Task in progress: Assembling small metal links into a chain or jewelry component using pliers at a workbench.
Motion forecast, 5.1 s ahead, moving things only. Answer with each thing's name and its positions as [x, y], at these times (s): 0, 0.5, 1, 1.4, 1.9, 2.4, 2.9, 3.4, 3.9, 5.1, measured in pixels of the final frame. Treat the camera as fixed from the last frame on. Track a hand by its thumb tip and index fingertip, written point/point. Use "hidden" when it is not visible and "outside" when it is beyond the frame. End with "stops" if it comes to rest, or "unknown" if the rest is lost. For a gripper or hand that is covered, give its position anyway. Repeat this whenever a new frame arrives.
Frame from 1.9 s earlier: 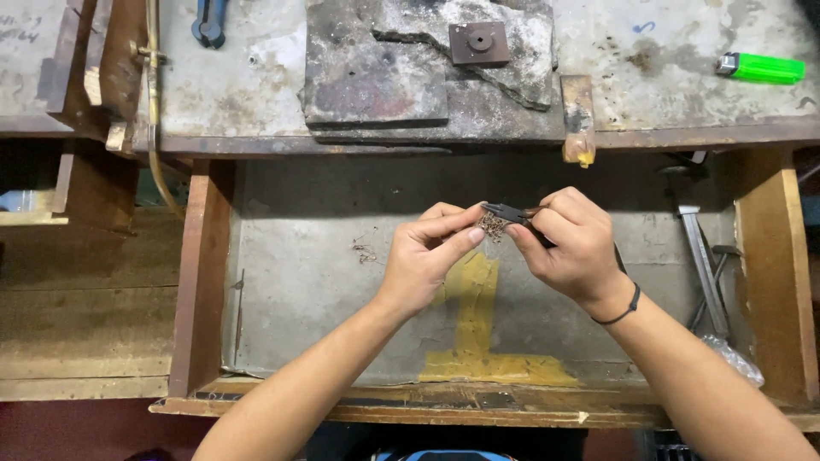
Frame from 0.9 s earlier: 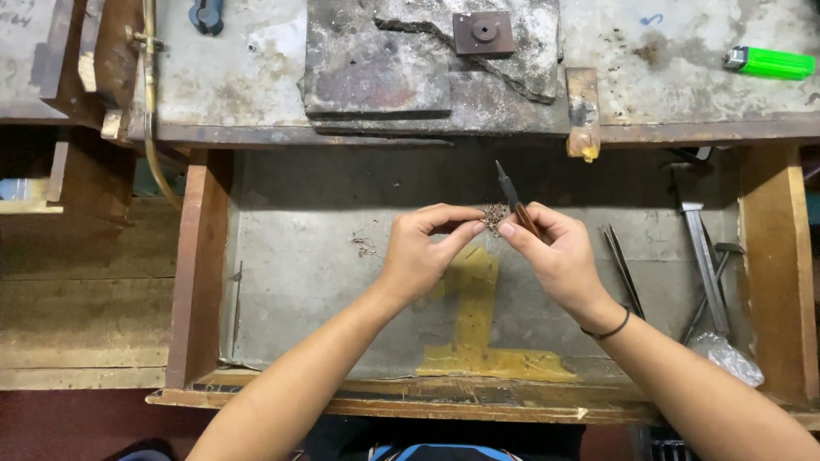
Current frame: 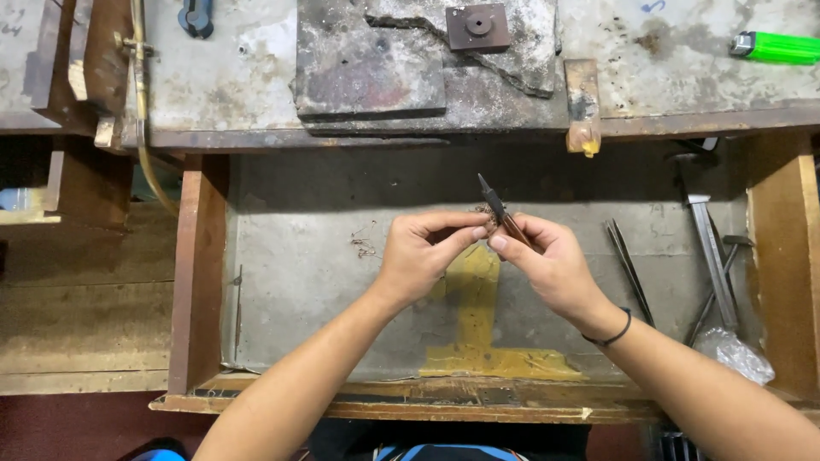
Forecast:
dark pliers with brown handles: [504, 218] [503, 218] [501, 217] [502, 224] [505, 224] [505, 226] [496, 235] [498, 247] [499, 243] [496, 235]
small metal wire link piece: [489, 229] [489, 231] [490, 229] [473, 211] [474, 212] [473, 213] [471, 210] [477, 218] stops
left hand: [484, 230]/[486, 214] [485, 230]/[487, 214] [487, 230]/[488, 214] [470, 212]/[469, 197] [473, 216]/[471, 201] [474, 217]/[471, 201] [465, 208]/[465, 194] [471, 220]/[474, 206] [468, 219]/[471, 205] [476, 223]/[477, 209]
right hand: [488, 235]/[495, 251] [487, 233]/[493, 248] [488, 235]/[492, 246] [497, 238]/[505, 251] [503, 232]/[504, 243] [501, 229]/[505, 244] [513, 231]/[507, 269] [519, 232]/[528, 278] [518, 232]/[526, 274] [514, 235]/[515, 276]

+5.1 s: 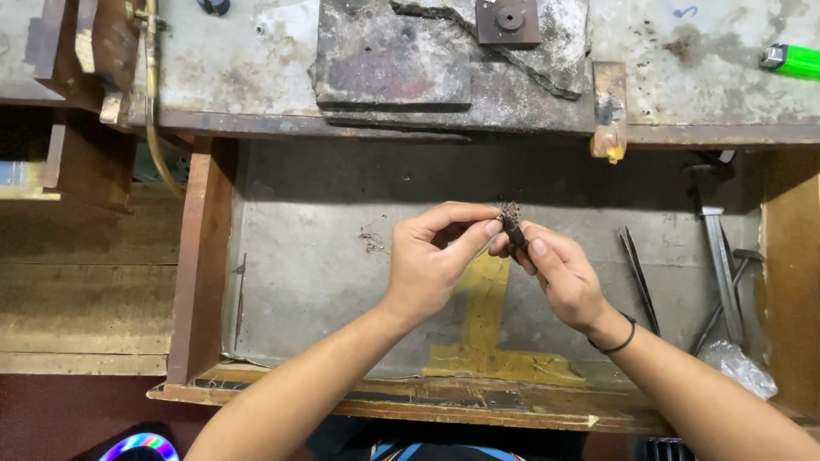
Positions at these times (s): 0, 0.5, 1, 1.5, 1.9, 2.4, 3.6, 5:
dark pliers with brown handles: [518, 238] [517, 238] [522, 236] [520, 242] [519, 242] [520, 248] [536, 279] [527, 287]
small metal wire link piece: [501, 219] [499, 219] [498, 220] [504, 223] [503, 223] [505, 222] [521, 265] [521, 271]
left hand: [501, 225]/[503, 211] [496, 225]/[494, 210] [494, 229]/[492, 216] [498, 230]/[500, 216] [501, 230]/[499, 215] [498, 227]/[499, 211] [517, 269]/[528, 251] [514, 274]/[529, 262]
right hand: [537, 239]/[534, 281] [530, 238]/[536, 277] [527, 243]/[530, 270] [533, 240]/[525, 279] [533, 242]/[543, 280] [533, 247]/[543, 283] [553, 276]/[565, 301] [537, 297]/[558, 307]

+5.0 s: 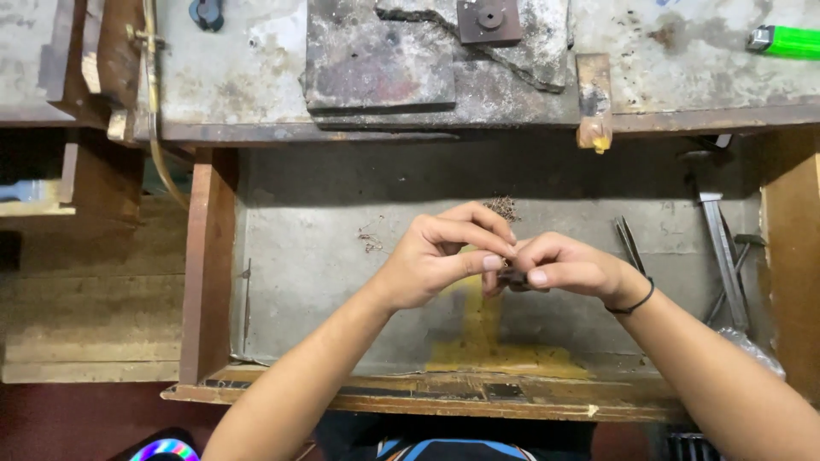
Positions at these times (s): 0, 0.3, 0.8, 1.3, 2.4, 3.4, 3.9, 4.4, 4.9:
dark pliers with brown handles: [515, 277] [490, 321] [490, 320] [486, 305] [484, 294] [520, 220] [508, 219] stops
small metal wire link piece: [506, 260] [502, 220] hidden hidden hidden hidden hidden hidden hidden
small metal wire link piece: hidden hidden hidden hidden [362, 224] [483, 172] [481, 194] stops
left hand: [499, 263]/[513, 251] [499, 226]/[502, 211] [504, 190]/[519, 180] [366, 229]/[371, 217] [355, 226]/[362, 222] [476, 187]/[476, 172] [482, 208]/[475, 190] [480, 212]/[476, 195] [476, 206]/[473, 191]
right hand: [524, 285]/[547, 295] [492, 332]/[531, 319] [490, 329]/[519, 318] [488, 314]/[510, 308] [493, 301]/[502, 300] [516, 224]/[532, 246] [510, 223]/[524, 247] [509, 223]/[524, 248] [512, 220]/[530, 253]

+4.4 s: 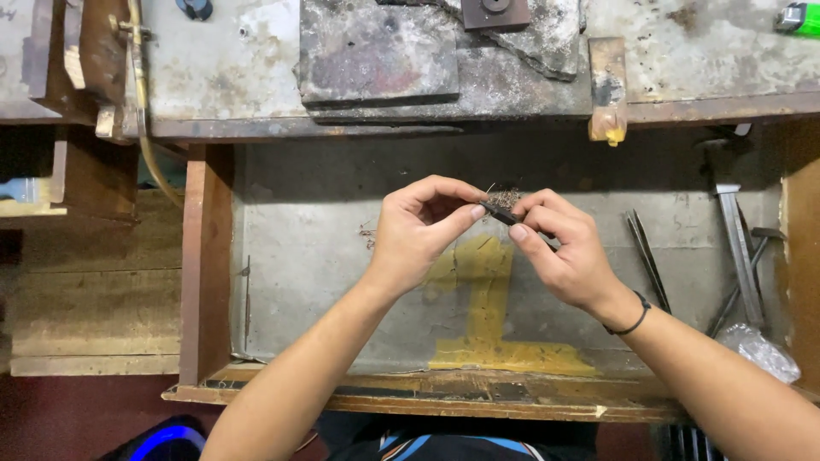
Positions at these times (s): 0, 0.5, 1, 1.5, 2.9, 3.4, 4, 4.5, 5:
dark pliers with brown handles: [511, 219] [511, 217] [512, 217] [512, 214] [521, 206] [517, 210] [520, 208] [521, 208] [548, 200]
small metal wire link piece: [487, 196] [488, 193] [484, 195] [485, 196] [479, 203] [487, 198] [488, 198] [485, 197] [518, 216]
left hand: [484, 210]/[479, 193] [479, 204]/[476, 189] [480, 206]/[476, 192] [480, 207]/[478, 193] [475, 206]/[473, 197] [482, 206]/[481, 188] [484, 209]/[482, 185] [488, 216]/[480, 189] [495, 225]/[477, 164]
right hand: [514, 221]/[530, 247] [517, 218]/[536, 252] [515, 219]/[532, 245] [513, 222]/[530, 242] [522, 211]/[534, 228] [516, 214]/[531, 238] [518, 214]/[534, 233] stops

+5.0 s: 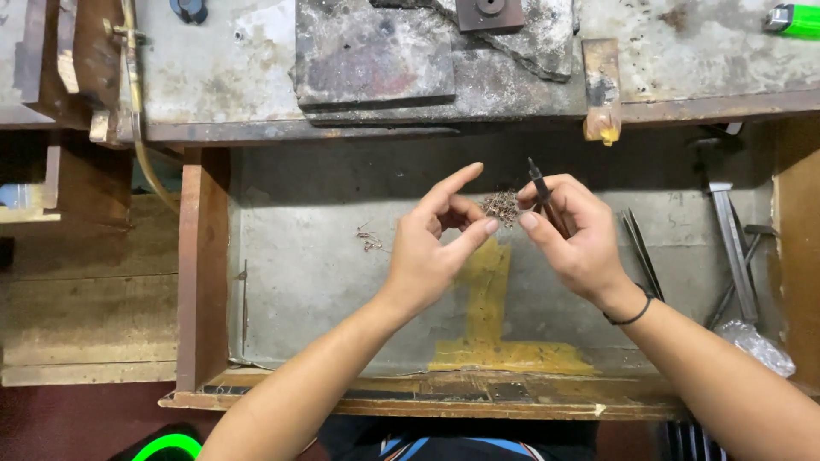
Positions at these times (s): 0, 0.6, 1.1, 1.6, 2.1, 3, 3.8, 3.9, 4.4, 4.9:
dark pliers with brown handles: [546, 199] [552, 200] [540, 212] [526, 215] [517, 217] [519, 216] [537, 202] [524, 214] [559, 180] [562, 166]
small metal wire link piece: [516, 215] [511, 222] [502, 225] [493, 209] [490, 206] [491, 205] [474, 196] [465, 191] [455, 184] [444, 177]
left hand: [494, 224]/[475, 164] [499, 235]/[501, 218] [494, 223]/[497, 205] [490, 211]/[491, 195] [486, 209]/[489, 195] [487, 211]/[490, 196] [471, 198]/[471, 184] [461, 190]/[463, 178] [451, 185]/[453, 173] [440, 178]/[442, 166]
right hand: [524, 215]/[537, 228] [517, 208]/[538, 230] [506, 225]/[508, 224] [512, 219]/[530, 250] [518, 219]/[535, 245] [516, 219]/[535, 244] [533, 206]/[549, 233] [519, 217]/[543, 240] [545, 186]/[577, 208] [560, 173]/[576, 180]

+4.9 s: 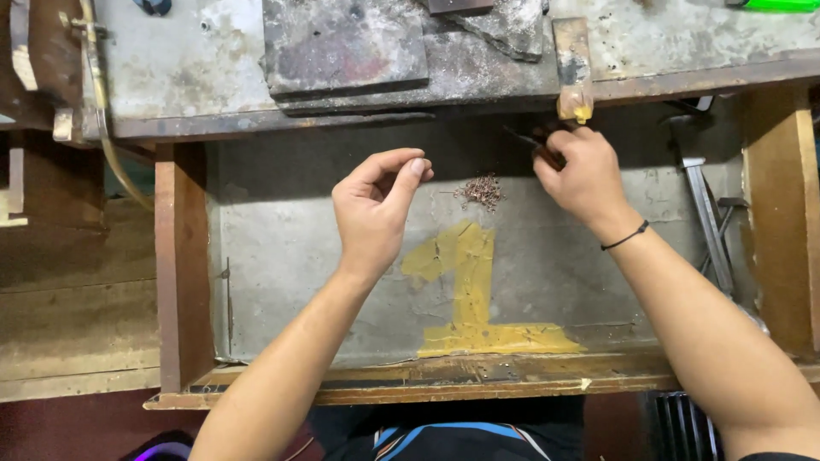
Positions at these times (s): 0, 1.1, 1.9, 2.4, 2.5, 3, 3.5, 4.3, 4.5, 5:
dark pliers with brown handles: [543, 150] [505, 191] [519, 190] [520, 193] [521, 194] [523, 193] [491, 228] [498, 227] [496, 229] [491, 212]
small metal wire link piece: [424, 161] [472, 185] [490, 213] [488, 210] [490, 211] [492, 213] [472, 198] [472, 196] [474, 196] [465, 188]
left hand: [420, 163]/[421, 151] [477, 220]/[474, 178] [484, 219]/[493, 205] [483, 212]/[492, 196] [485, 215]/[494, 198] [490, 218]/[492, 202] [465, 197]/[466, 180] [465, 200]/[468, 181] [467, 200]/[469, 182] [462, 194]/[461, 177]
right hand: [541, 157]/[557, 163] [504, 209]/[526, 217] [495, 215]/[515, 224] [497, 209]/[523, 223] [496, 209]/[528, 225] [489, 208]/[503, 215] [508, 220]/[510, 254] [512, 216]/[517, 252] [506, 215]/[515, 254] [503, 212]/[512, 250]

